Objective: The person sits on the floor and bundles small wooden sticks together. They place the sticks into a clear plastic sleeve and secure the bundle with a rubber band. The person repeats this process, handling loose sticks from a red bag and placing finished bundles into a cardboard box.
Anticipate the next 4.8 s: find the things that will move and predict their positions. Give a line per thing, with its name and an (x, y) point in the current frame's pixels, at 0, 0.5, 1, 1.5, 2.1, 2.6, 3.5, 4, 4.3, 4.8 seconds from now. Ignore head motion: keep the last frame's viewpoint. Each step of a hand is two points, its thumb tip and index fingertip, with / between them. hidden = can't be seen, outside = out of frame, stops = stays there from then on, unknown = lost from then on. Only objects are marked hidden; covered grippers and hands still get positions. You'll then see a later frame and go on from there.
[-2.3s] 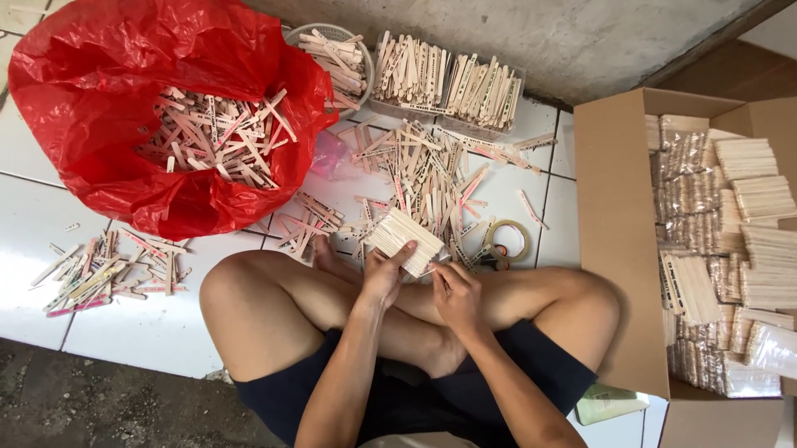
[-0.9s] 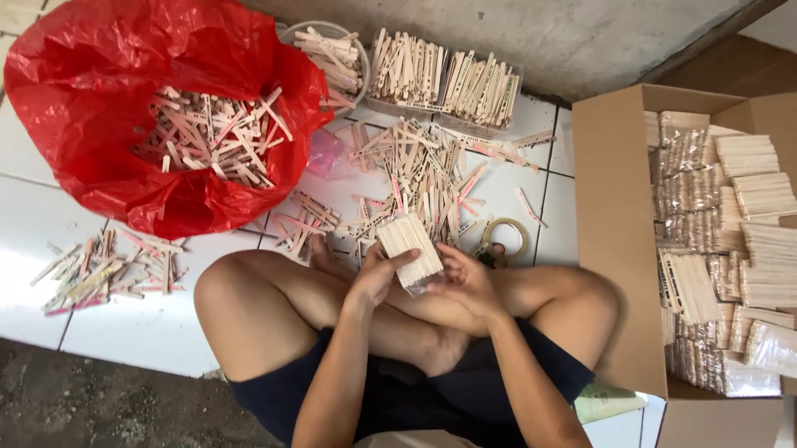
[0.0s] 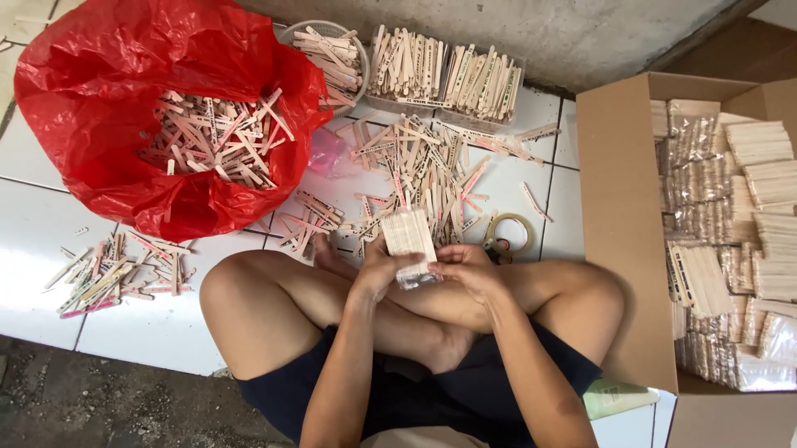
bundle of wooden sticks in clear plastic sleeve: (410, 245) (387, 230) (391, 228) (401, 241) (401, 235) (406, 239) (378, 226) (376, 224) (372, 223) (396, 231)
single wooden stick: hidden hidden (451, 215) hidden hidden hidden (408, 271) (408, 266) (439, 253) (435, 241)
left hand: (424, 259)/(409, 233) (413, 247)/(394, 232) (400, 225)/(386, 221) (425, 235)/(413, 233) (416, 226)/(405, 235) (426, 229)/(419, 236) (390, 221)/(382, 229) (386, 218)/(379, 227) (386, 203)/(380, 214) (426, 234)/(411, 226)
right hand: (426, 268)/(432, 255) (453, 223)/(458, 221) (450, 223)/(446, 216) (410, 258)/(420, 257) (404, 256)/(419, 257) (407, 260)/(419, 255) (410, 279)/(411, 271) (410, 274)/(409, 269) (427, 257)/(430, 259) (406, 253)/(416, 252)

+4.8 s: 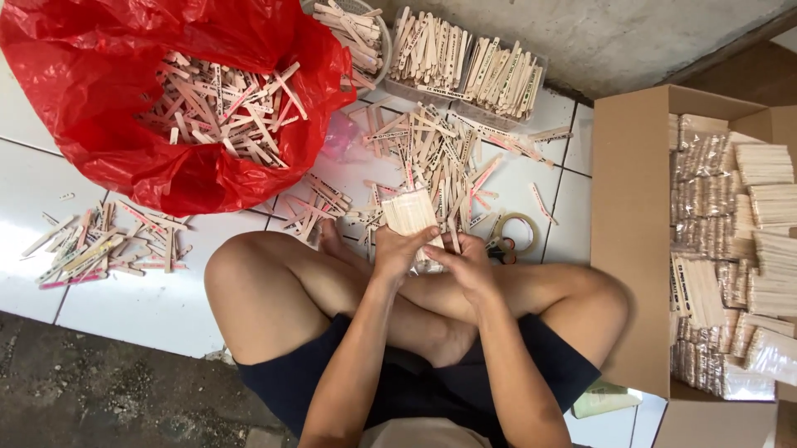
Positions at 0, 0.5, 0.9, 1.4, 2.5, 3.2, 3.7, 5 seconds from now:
bundle of wooden sticks in clear plastic sleeve: (412, 223) (416, 224) (396, 215) (396, 216) (393, 215) (429, 226) (431, 231) (425, 233)
single wooden stick: (453, 236) (452, 237) (431, 275) (420, 260) (420, 254) (462, 244) stops
left hand: (443, 228)/(425, 218) (453, 228)/(435, 219) (419, 223)/(401, 218) (417, 222)/(401, 220) (415, 219)/(398, 220) (421, 218)/(430, 232) (419, 215)/(429, 248) (459, 241)/(442, 228)
right hand: (423, 246)/(432, 247) (433, 246)/(441, 251) (433, 278)/(433, 269) (424, 269)/(422, 265) (419, 263)/(420, 252) (423, 245)/(435, 251) (431, 249)/(445, 253) (439, 260)/(440, 257)

